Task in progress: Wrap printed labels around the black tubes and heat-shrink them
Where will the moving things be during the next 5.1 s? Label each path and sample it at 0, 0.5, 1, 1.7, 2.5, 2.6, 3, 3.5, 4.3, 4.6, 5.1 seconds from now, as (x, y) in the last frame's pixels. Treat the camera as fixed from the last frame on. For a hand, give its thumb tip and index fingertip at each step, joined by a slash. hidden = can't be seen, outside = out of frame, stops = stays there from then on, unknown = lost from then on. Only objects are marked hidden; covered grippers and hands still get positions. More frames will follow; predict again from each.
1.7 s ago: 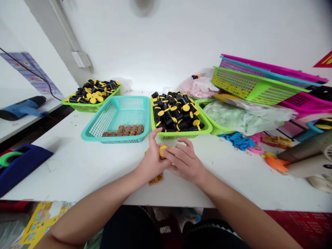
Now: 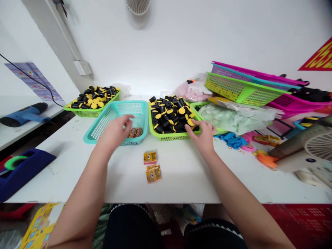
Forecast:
black tube with yellow cap: (192, 123) (195, 122) (202, 122) (188, 131) (171, 142) (170, 143) (164, 146) (164, 148) (163, 147) (163, 143) (109, 122)
yellow printed label sleeve: (154, 175) (163, 198) (160, 156) (173, 141) (169, 147) (169, 147) (164, 150) (163, 151) (163, 148) (162, 146) hidden
left hand: (132, 127)/(133, 124) (155, 217)/(167, 204) (155, 164)/(164, 161) (167, 143)/(171, 138) (171, 148)/(155, 122) (171, 147)/(155, 122) (174, 152)/(167, 133) (173, 151)/(164, 131) (170, 152)/(160, 129) (167, 145)/(163, 136) (112, 124)/(109, 124)

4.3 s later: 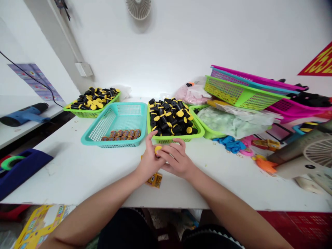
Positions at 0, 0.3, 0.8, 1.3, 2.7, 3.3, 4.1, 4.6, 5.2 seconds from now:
black tube with yellow cap: (158, 151) (158, 146) (107, 124) hidden (106, 135) stops
black tube with yellow cap: hidden hidden hidden (191, 122) (186, 130) (172, 141) (162, 145) (162, 152) (159, 153)
yellow printed label sleeve: (158, 151) (157, 150) hidden hidden (106, 135) stops
yellow printed label sleeve: (155, 181) (155, 181) (155, 181) (155, 181) (169, 146) (167, 149) (159, 147) (162, 154) (158, 156)
left hand: (167, 155)/(157, 132) (163, 148)/(160, 139) (110, 126)/(107, 126) unknown
right hand: (159, 160)/(155, 155) (162, 154)/(162, 141) (183, 130)/(185, 134) (188, 127)/(187, 120) (182, 133)/(180, 123) (176, 137)/(170, 136) (170, 146)/(167, 144) (168, 167)/(166, 147) (160, 159)/(160, 152)

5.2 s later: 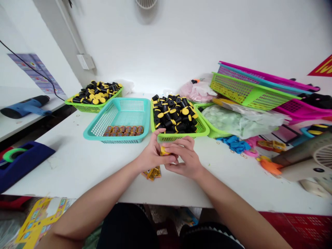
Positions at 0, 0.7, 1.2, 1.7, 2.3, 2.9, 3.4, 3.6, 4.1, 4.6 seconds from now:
black tube with yellow cap: (164, 151) (161, 142) (143, 115) (143, 119) (142, 125) stops
black tube with yellow cap: hidden hidden hidden (195, 129) (197, 122) (202, 122) (208, 129) (208, 129) (189, 133) (178, 139)
yellow printed label sleeve: (163, 154) (149, 127) (143, 115) (143, 119) (142, 125) stops
yellow printed label sleeve: hidden (149, 172) (149, 172) (149, 172) (148, 196) (155, 171) (163, 151) (173, 137) (169, 144) (169, 143)
left hand: (176, 159)/(167, 133) (168, 145)/(164, 138) (147, 115)/(145, 115) unknown
right hand: (165, 157)/(165, 149) (168, 149)/(167, 140) (181, 131)/(181, 125) (187, 126)/(191, 126) (192, 125)/(199, 118) (196, 123)/(197, 118) (215, 115)/(205, 116) (220, 118)/(209, 115) (197, 129)/(188, 122) (184, 132)/(177, 131)

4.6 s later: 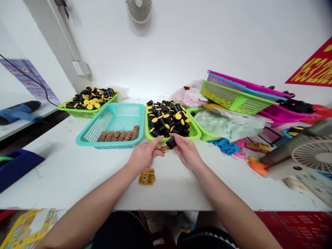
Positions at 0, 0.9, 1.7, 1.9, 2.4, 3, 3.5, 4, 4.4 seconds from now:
black tube with yellow cap: (171, 143) (158, 143) (155, 151) (156, 153) (156, 154) (155, 155) (157, 152) (157, 147) (160, 152)
yellow printed label sleeve: (162, 147) (155, 146) (155, 155) (156, 155) hidden hidden hidden (157, 151) (158, 154)
left hand: (162, 150)/(162, 137) (163, 148)/(144, 128) (166, 154)/(159, 140) (165, 157)/(158, 141) (165, 159)/(159, 143) (165, 160)/(159, 144) (166, 160)/(163, 141) (164, 153)/(159, 139) (160, 155)/(160, 137)
right hand: (176, 136)/(170, 135) (159, 157)/(160, 140) (156, 161)/(155, 148) (156, 162)/(154, 150) (155, 164)/(153, 152) (155, 164)/(153, 155) (157, 165)/(159, 149) (158, 158)/(159, 142) (159, 157)/(157, 150)

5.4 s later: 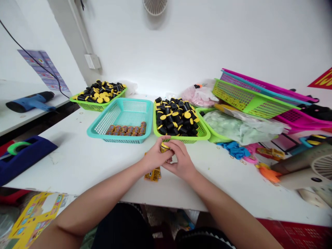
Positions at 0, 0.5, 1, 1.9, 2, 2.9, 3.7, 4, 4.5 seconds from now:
left hand: (173, 153)/(170, 139) (174, 154)/(171, 138) (176, 153)/(171, 134) (171, 156)/(169, 133) (170, 155)/(166, 133) (174, 152)/(167, 134) (176, 155)/(162, 135) (175, 155)/(164, 137) (174, 144)/(162, 139)
right hand: (162, 158)/(164, 144) (164, 158)/(166, 144) (164, 158)/(168, 144) (162, 163)/(163, 152) (161, 163)/(162, 151) (168, 153)/(167, 144) (177, 140)/(173, 142) (173, 145)/(169, 146) (165, 158)/(167, 141)

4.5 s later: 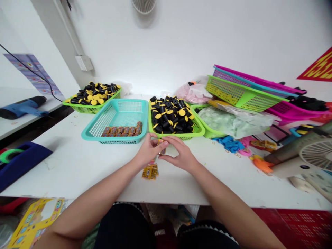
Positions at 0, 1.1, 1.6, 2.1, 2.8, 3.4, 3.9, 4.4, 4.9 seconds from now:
black tube with yellow cap: (159, 144) (143, 127) (132, 124) stops
black tube with yellow cap: hidden hidden hidden (189, 125) (185, 126) (173, 132) (172, 134) (175, 131) (170, 138)
yellow printed label sleeve: (158, 146) (141, 128) (132, 124) stops
yellow printed label sleeve: (148, 173) (148, 173) (148, 173) (148, 173) (158, 171) (161, 141) (161, 136) (161, 139) (163, 139)
left hand: (169, 141)/(157, 137) (153, 128)/(148, 127) (135, 123)/(134, 123) (142, 115)/(142, 112) (149, 178)/(158, 172) (164, 135)/(161, 136) (160, 134)/(162, 132) (162, 134)/(162, 139) (164, 140)/(166, 145)
right hand: (162, 156)/(162, 139) (176, 129)/(177, 122) (180, 115)/(177, 111) (186, 127)/(185, 119) (180, 129)/(181, 120) (178, 130)/(175, 128) (178, 130)/(174, 129) (182, 128)/(177, 127) (173, 136)/(171, 132)

